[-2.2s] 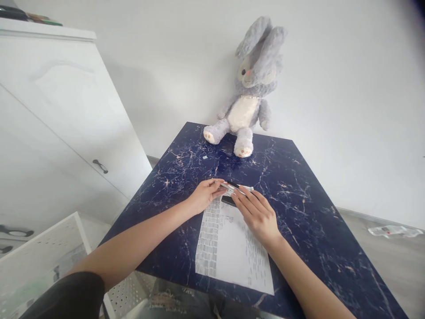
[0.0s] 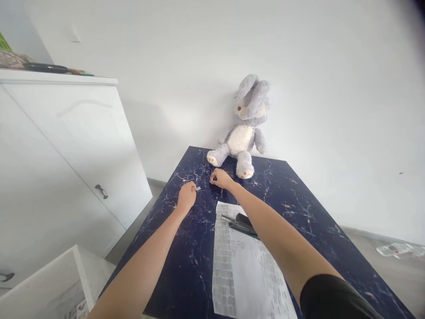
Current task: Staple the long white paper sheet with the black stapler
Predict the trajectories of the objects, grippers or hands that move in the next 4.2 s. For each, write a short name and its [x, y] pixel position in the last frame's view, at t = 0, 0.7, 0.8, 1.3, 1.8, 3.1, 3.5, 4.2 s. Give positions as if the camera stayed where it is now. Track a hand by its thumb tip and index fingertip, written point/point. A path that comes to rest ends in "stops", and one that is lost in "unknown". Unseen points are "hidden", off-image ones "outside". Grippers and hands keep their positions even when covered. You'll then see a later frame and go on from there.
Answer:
small silver staple strip: [214, 178] [250, 192] [256, 194] [287, 206] hidden hidden hidden [293, 203]
left hand: [192, 188]/[196, 192] [193, 189]/[197, 192] [193, 189]/[197, 192] [198, 190]/[199, 188] [200, 192]/[200, 192] [206, 190]/[208, 185] [202, 193]/[208, 193] [229, 205]/[232, 202]
right hand: [212, 183]/[211, 182] [286, 204]/[288, 202] [286, 205]/[288, 202] [289, 203]/[288, 204] [241, 191]/[240, 191] [288, 199]/[288, 200] [283, 200]/[280, 199] [246, 227]/[244, 219]

